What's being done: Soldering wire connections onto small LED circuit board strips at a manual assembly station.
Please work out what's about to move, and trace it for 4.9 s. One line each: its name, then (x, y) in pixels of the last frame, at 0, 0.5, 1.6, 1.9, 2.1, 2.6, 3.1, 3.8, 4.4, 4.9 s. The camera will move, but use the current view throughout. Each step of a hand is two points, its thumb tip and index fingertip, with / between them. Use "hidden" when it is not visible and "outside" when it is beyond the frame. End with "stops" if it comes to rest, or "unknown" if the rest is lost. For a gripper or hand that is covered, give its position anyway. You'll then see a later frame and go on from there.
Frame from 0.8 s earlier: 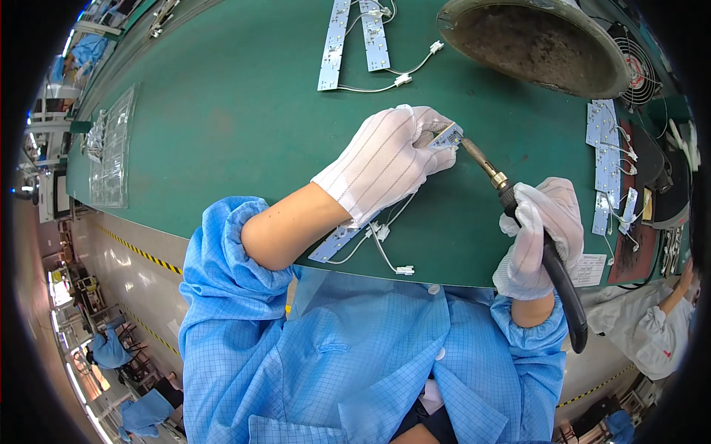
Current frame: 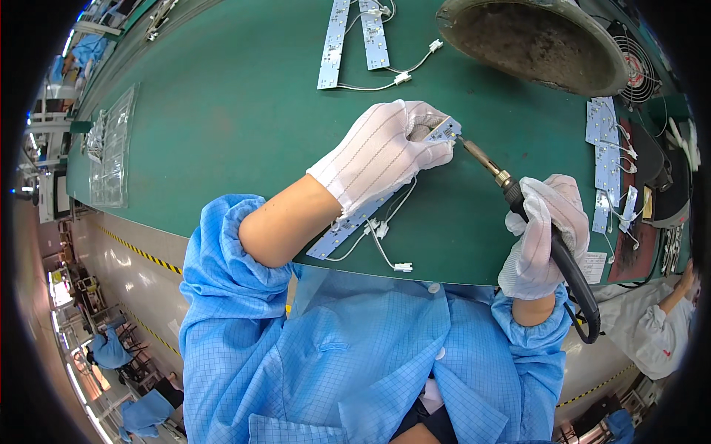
soldering iron with black handle: (524, 209) (541, 203) (543, 196) (572, 235) (565, 245) (559, 247) (558, 248) (564, 245) (564, 248) (558, 250)
LED board strip with white wires: (381, 196) (178, 108) stops
LED board strip with white wires: (334, 38) (334, 38) (334, 38) (331, 9) (346, 5) (345, 21) (348, 14) (384, 23) stops
left hand: (447, 154)/(436, 128) (414, 152)/(395, 82) (303, 41)/(276, 9) (398, 57)/(377, 11) (415, 56)/(391, 14) (371, 30)/(345, 8) (352, 22)/(351, 30) outside outside outside
right hand: (534, 212)/(530, 190) (543, 212)/(550, 190) (539, 189)/(539, 168) (563, 236)/(570, 214) (554, 243)/(564, 228) (544, 243)/(557, 228) (547, 242)/(559, 227) (549, 243)/(560, 230) (551, 238)/(564, 224) (542, 245)/(557, 230)

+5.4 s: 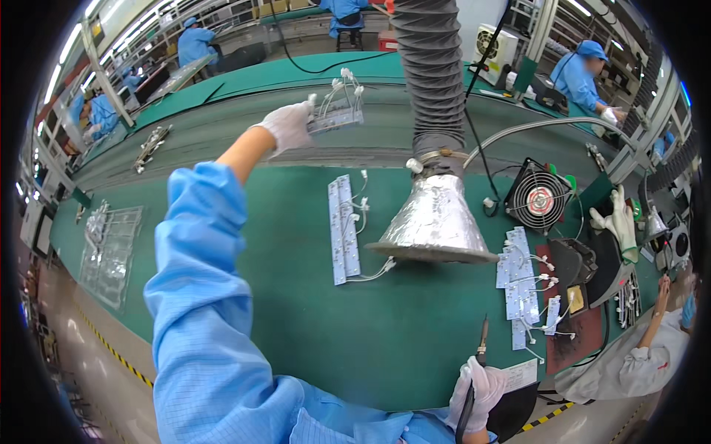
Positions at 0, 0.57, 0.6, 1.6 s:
bunch of wired LED strips: (320, 120) (272, 268) (276, 266) (295, 252)
left hand: (307, 139)/(309, 119) (257, 257)/(273, 244) (262, 254)/(277, 242) (318, 301)/(319, 270)

